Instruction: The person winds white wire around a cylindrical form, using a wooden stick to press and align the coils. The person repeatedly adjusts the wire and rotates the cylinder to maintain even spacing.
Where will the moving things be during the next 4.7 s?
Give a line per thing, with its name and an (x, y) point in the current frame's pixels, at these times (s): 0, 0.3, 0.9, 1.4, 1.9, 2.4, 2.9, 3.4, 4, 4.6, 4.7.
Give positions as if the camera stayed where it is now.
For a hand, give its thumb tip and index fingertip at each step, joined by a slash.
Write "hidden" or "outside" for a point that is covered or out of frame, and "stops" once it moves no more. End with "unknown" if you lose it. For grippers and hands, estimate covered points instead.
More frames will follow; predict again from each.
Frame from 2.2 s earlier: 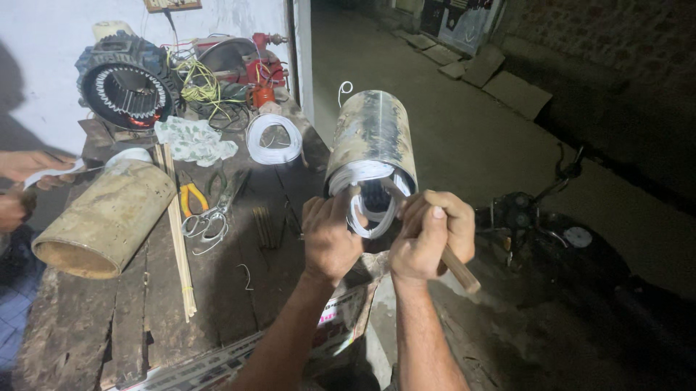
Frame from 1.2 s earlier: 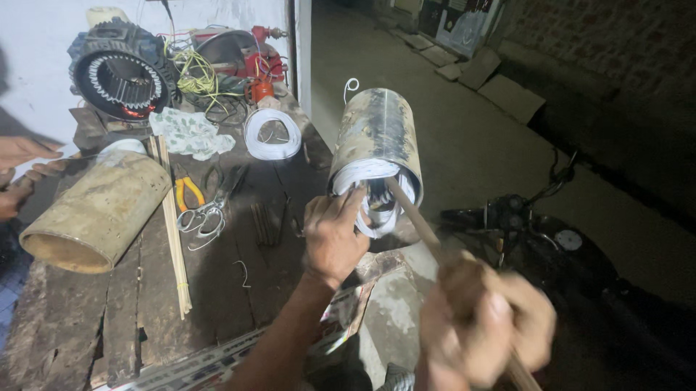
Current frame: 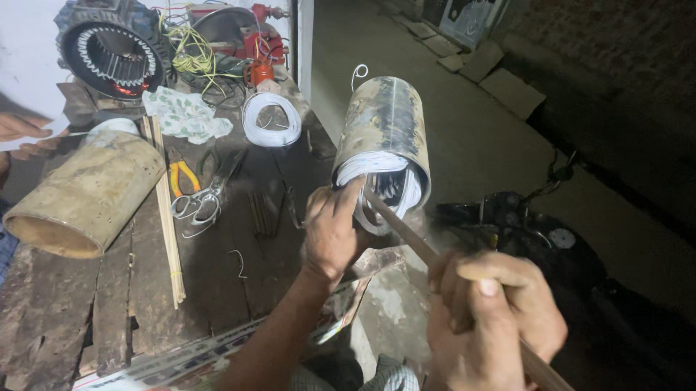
long wooden stick: (433, 258) (447, 277) (433, 246) (435, 263) (444, 258) (438, 258) (422, 241) (424, 240) (384, 229) (419, 203) (437, 226)
left hand: (353, 219)/(361, 177) (365, 220)/(367, 183) (367, 218)/(358, 183) (370, 201)/(356, 175) (373, 208)/(371, 185) (364, 211)/(368, 182) (362, 214)/(364, 184) (360, 211)/(364, 192) (352, 222)/(364, 202) (358, 218)/(354, 195) (358, 219)/(356, 200)
right hand: (493, 289)/(466, 284) (549, 352)/(533, 331) (492, 283)/(483, 262) (498, 322)/(492, 313) (503, 328)/(496, 327) (498, 330)/(485, 326) (484, 292)/(474, 296) (485, 290)/(469, 316) (409, 250)/(413, 245) (399, 173)/(394, 161) (422, 184)/(419, 175)

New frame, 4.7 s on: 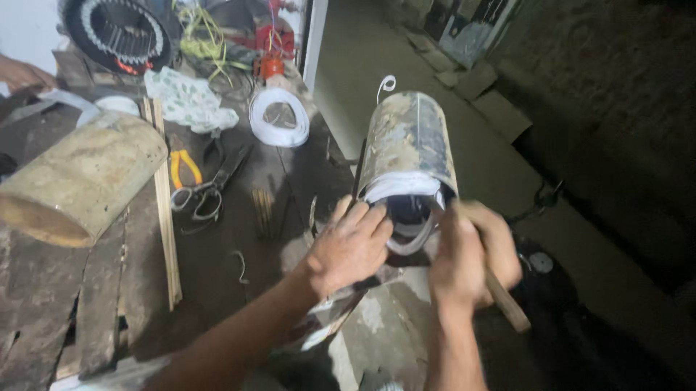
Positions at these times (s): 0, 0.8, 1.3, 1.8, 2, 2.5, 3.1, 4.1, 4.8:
long wooden stick: (478, 266) (463, 273) (453, 272) (474, 273) (473, 278) (475, 280) (446, 272) (473, 280) (507, 270)
left hand: (387, 244)/(387, 225) (362, 265)/(367, 243) (377, 250)/(369, 240) (399, 261)/(397, 221) (391, 240)/(388, 225) (398, 237)/(387, 226) (390, 230)/(381, 224) (397, 260)/(387, 220) (383, 241)/(385, 231)
right hand: (467, 223)/(463, 212) (490, 301)/(479, 290) (446, 229)/(440, 219) (555, 335)/(553, 320) (527, 337)/(518, 327) (576, 337)/(571, 321) (535, 326)/(534, 316) (541, 340)/(540, 332) (506, 229)/(499, 222)

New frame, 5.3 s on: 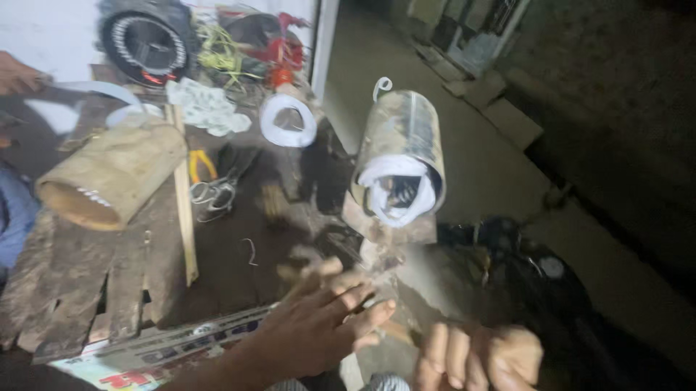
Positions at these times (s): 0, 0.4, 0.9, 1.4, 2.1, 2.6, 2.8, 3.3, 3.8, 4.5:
long wooden stick: (394, 329) (240, 246) (181, 240) (190, 240) stops
short thin bamboo wedge: hidden hidden hidden hidden hidden (282, 208) (281, 194) (293, 249) (361, 340) (396, 308)
left hand: (356, 333)/(363, 310) (223, 270)/(230, 238) (183, 249)/(179, 243) (377, 240)/(380, 218) (386, 215)/(391, 208) (274, 223)/(269, 223) (294, 224)/(282, 223) (291, 289)/(294, 294) (349, 357)/(353, 353) (392, 324)/(390, 322)
right hand: (503, 349)/(491, 370) (489, 278)/(485, 266) (438, 258)/(440, 242) (394, 234)/(403, 213) (400, 223)/(402, 216) outside/(362, 386) outside outside/(362, 376) (379, 330)/(380, 334) (416, 307)/(410, 297)

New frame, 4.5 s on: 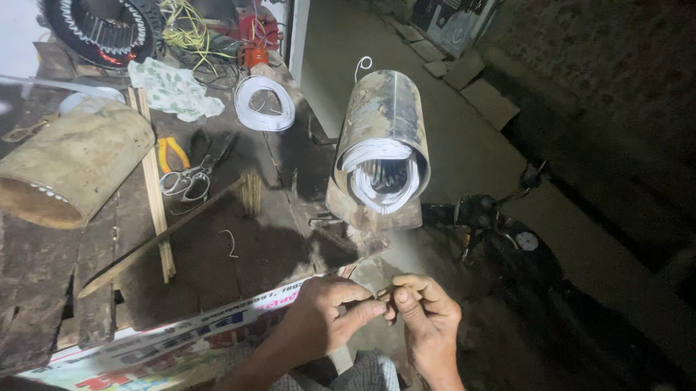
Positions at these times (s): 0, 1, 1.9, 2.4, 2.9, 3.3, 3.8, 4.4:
long wooden stick: (162, 237) (162, 237) (162, 237) (162, 237) (162, 237) (162, 237) (162, 237) (137, 247)
short thin bamboo wedge: (381, 294) (363, 179) (363, 183) (361, 181) (358, 199) (357, 193) hidden hidden
left hand: (377, 311)/(374, 309) (344, 211)/(357, 186) (345, 199)/(357, 176) (345, 195)/(358, 173) (351, 214)/(350, 176) (357, 227)/(351, 180) (287, 230)/(282, 203) (152, 235)/(153, 236)
right hand: (400, 293)/(394, 282) (371, 199)/(375, 199) (365, 211)/(363, 196) (360, 211)/(359, 190) (375, 229)/(370, 204) (374, 229)/(368, 201) (390, 259)/(385, 227) (349, 323)/(348, 308)

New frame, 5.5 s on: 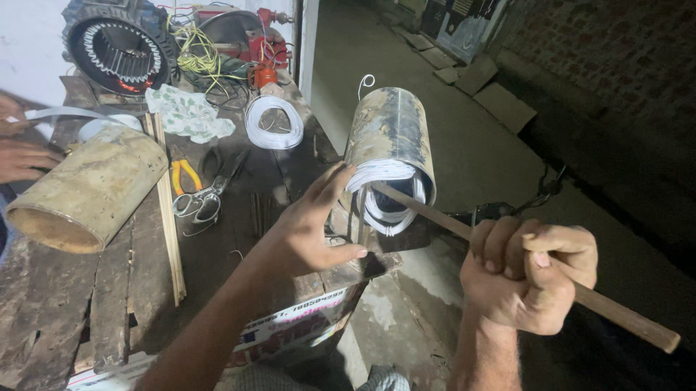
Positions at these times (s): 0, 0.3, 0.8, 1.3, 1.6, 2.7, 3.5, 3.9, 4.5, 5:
long wooden stick: (517, 258) (523, 256) (502, 242) (461, 237) (463, 260) (466, 290) (421, 276) (445, 259) (439, 279) outside
short thin bamboo wedge: (361, 217) (361, 217) (360, 209) (361, 193) (367, 196) hidden hidden hidden hidden hidden
left hand: (360, 251)/(349, 165) (355, 249)/(350, 161) (357, 235)/(343, 159) (364, 204)/(344, 149) (366, 211)/(355, 155) (369, 202)/(362, 163) (370, 201)/(356, 155) (374, 197)/(353, 157) (373, 202)/(356, 172) (381, 284)/(367, 255)
right hand: (543, 252)/(527, 251) (550, 246)/(536, 242) (510, 227)/(500, 220) (457, 218)/(453, 214) (473, 250)/(470, 247) (493, 304)/(475, 309) (432, 298)/(426, 292) (444, 251)/(443, 249) (422, 240)/(416, 238) outside

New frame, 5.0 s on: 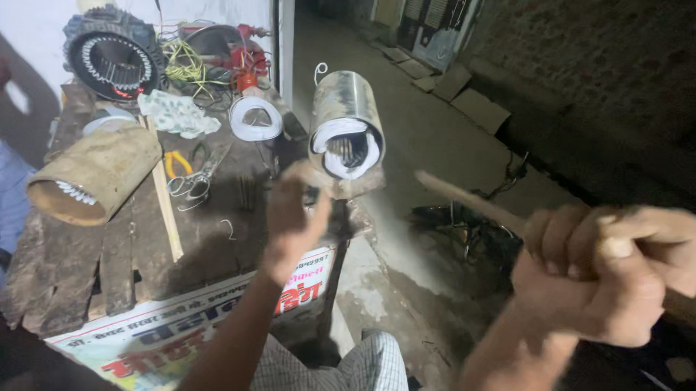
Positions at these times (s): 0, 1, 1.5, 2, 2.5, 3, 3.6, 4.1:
long wooden stick: (555, 244) (175, 225) (175, 228) (181, 223) stops
left hand: (326, 188)/(312, 163) (179, 229)/(174, 209) (235, 200)/(220, 176) (325, 137)/(321, 94) (331, 132)/(336, 90) (337, 142)/(343, 114) (333, 179)/(338, 162) (331, 173)/(336, 165)
right hand: (501, 227)/(482, 222) (325, 164)/(332, 167) (347, 148)/(355, 126) (363, 135)/(352, 95) (374, 126)/(372, 103) (380, 149)/(385, 133) (345, 176)/(348, 161) (346, 186)/(347, 174)

